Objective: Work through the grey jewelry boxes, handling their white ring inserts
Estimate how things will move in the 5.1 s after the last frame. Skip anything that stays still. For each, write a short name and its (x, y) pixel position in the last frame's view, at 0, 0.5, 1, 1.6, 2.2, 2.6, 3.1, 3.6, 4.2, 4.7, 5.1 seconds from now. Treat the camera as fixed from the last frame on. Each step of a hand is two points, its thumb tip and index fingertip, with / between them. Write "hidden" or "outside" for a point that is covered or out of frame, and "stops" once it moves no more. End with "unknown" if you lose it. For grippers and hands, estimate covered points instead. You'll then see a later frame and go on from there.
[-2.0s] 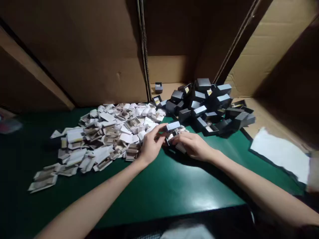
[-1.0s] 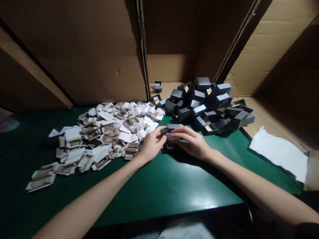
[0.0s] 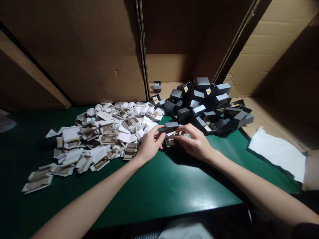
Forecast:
grey jewelry box: (171, 133) (172, 134) (170, 138) (161, 136) (161, 138) (164, 137) (165, 138) (168, 137) (172, 136) (173, 135) (172, 131)
white ring insert: (170, 136) (170, 136) (168, 138) (163, 135) (163, 137) (165, 137) (165, 139) (166, 135) hidden hidden hidden
white ring insert: hidden hidden (181, 128) (180, 131) (179, 135) (178, 134) (180, 134) (182, 135) (172, 141) (171, 141) (170, 136)
left hand: (165, 134)/(165, 128) (166, 133)/(166, 127) (169, 142)/(169, 131) (160, 130)/(160, 126) (160, 132)/(161, 128) (162, 132)/(162, 129) (162, 133)/(163, 132) (165, 138)/(165, 129) (166, 134)/(166, 126) (163, 133)/(163, 125) (170, 136)/(168, 126)
right hand: (181, 138)/(173, 139) (181, 140)/(169, 140) (178, 144)/(168, 145) (186, 134)/(182, 129) (184, 129)/(183, 127) (188, 139)/(179, 137) (183, 139)/(179, 134) (186, 142)/(184, 134) (176, 147)/(174, 145) (183, 141)/(170, 141) (179, 137)/(175, 136)

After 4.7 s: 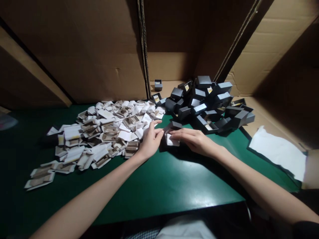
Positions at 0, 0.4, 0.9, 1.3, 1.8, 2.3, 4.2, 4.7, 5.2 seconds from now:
grey jewelry box: (174, 133) (173, 129) (174, 133) (175, 135) (176, 134) (178, 131) (171, 126) (170, 127) (173, 128)
left hand: (164, 131)/(164, 123) (171, 134)/(169, 124) (168, 132)/(169, 131) (175, 143)/(173, 135) (173, 142)/(175, 137) (172, 139)/(172, 143) (171, 145)/(176, 135) (170, 144)/(176, 136) (171, 147)/(177, 140)
right hand: (183, 139)/(170, 139) (180, 135)/(175, 134) (177, 141)/(176, 141) (181, 143)/(179, 143) (179, 140)/(178, 140) (178, 138)/(178, 139) (190, 141)/(174, 145) unknown

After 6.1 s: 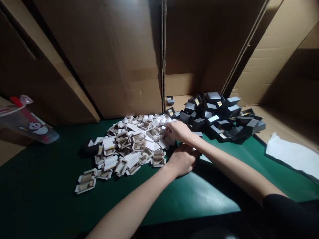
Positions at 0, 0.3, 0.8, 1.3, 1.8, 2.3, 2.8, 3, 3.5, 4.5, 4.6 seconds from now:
grey jewelry box: (196, 138) (196, 138) (193, 141) (196, 143) (196, 145) (197, 148) (196, 148) (196, 152) (192, 156) (72, 138) (65, 144)
white ring insert: hidden hidden hidden (197, 146) (196, 146) (197, 148) (197, 149) (197, 153) (193, 157) (77, 134) (72, 140)
white ring insert: hidden (165, 125) (197, 119) (203, 127) (195, 138) (193, 140) (192, 139) (191, 143) (190, 150) (65, 135) (61, 142)
left hand: (193, 161)/(198, 152) (192, 161)/(194, 155) (191, 154)/(199, 148) (197, 151)/(201, 144) (189, 143)/(185, 130) (188, 142)/(184, 132) (188, 143)/(186, 134) (190, 144)/(189, 139) (187, 143)/(188, 138) (66, 133)/(67, 133) (60, 139)/(63, 140)
right hand: (167, 133)/(168, 132) (169, 131)/(165, 130) (201, 118)/(199, 117) (210, 127)/(207, 124) (199, 138)/(196, 137) (198, 138)/(194, 136) (195, 140)/(193, 134) (194, 143)/(191, 138) (194, 147)/(190, 143) (193, 150)/(191, 153) (193, 151)/(191, 153)

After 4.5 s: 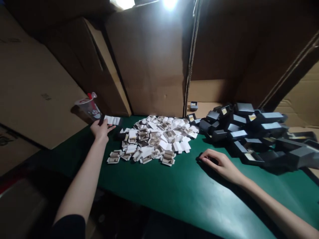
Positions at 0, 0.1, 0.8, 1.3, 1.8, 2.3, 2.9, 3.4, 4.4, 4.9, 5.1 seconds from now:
grey jewelry box: (112, 123) (108, 126) (120, 124) stops
grey jewelry box: hidden hidden hidden (214, 130) (210, 138) (212, 139) (209, 141) (209, 140) (209, 137) stops
white ring insert: hidden hidden hidden hidden (192, 147) (198, 149) (194, 142) (202, 146) (210, 146) (208, 147) (207, 150)
left hand: (109, 119)/(110, 119) (106, 122)/(107, 123) (189, 147)/(197, 143) (201, 153)/(205, 147) (206, 163)/(213, 163) (197, 153)/(201, 142) (195, 145)/(197, 137) (198, 144)/(199, 137) (207, 151)/(207, 150) (203, 147)/(206, 146) (203, 148)/(208, 149)
right hand: (203, 159)/(201, 161) (203, 159)/(201, 161) (205, 158)/(201, 159) (221, 145)/(213, 132) (213, 152)/(206, 149) (213, 152)/(210, 150) (210, 152)/(209, 152) (211, 152)/(209, 147) (221, 146)/(213, 144) (217, 147)/(213, 148) (216, 150)/(211, 148)

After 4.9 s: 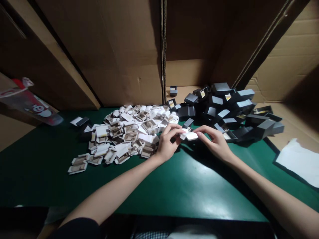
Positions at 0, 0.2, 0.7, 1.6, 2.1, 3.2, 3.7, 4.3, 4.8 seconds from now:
white ring insert: (189, 135) (188, 139) (186, 143) (184, 158) stops
white ring insert: hidden hidden hidden (187, 136) (197, 131) (190, 134) (188, 133) (188, 131) (186, 129)
left hand: (184, 136)/(186, 135) (184, 138)/(188, 137) (165, 130)/(173, 126) (187, 138)/(179, 125) (193, 155)/(197, 145) (187, 146)/(188, 148) (186, 144)/(188, 146) (184, 140)/(188, 140) (182, 139)/(184, 137)
right hand: (198, 134)/(194, 135) (196, 137)/(192, 136) (193, 148)/(192, 142) (198, 135)/(193, 132) (203, 127)/(204, 126) (199, 138)/(189, 139) (199, 138)/(187, 139) (199, 135)/(191, 135) (195, 136)/(189, 134)

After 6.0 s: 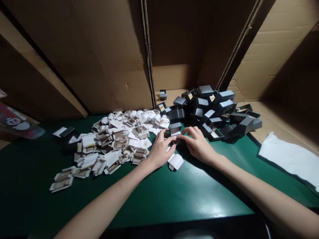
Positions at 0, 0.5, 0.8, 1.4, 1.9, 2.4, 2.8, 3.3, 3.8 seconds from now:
grey jewelry box: (175, 131) (177, 132) (178, 132) (178, 132) (180, 133) (181, 134) (182, 135) (179, 135) (173, 135)
white ring insert: hidden hidden hidden hidden hidden hidden (155, 131) (165, 136) (174, 143)
left hand: (174, 145)/(177, 141) (173, 146)/(176, 145) (174, 146)/(177, 145) (174, 146)/(177, 145) (173, 146)/(177, 145) (169, 141)/(174, 138) (154, 137)/(162, 132) (162, 133)/(163, 130) (173, 149)/(179, 149)
right hand: (189, 141)/(177, 137) (188, 143)/(177, 140) (188, 144)/(177, 141) (188, 144)/(175, 141) (186, 144)/(178, 140) (187, 143)/(179, 140) (188, 144)/(179, 140) (184, 146)/(177, 142) (179, 150)/(173, 145)

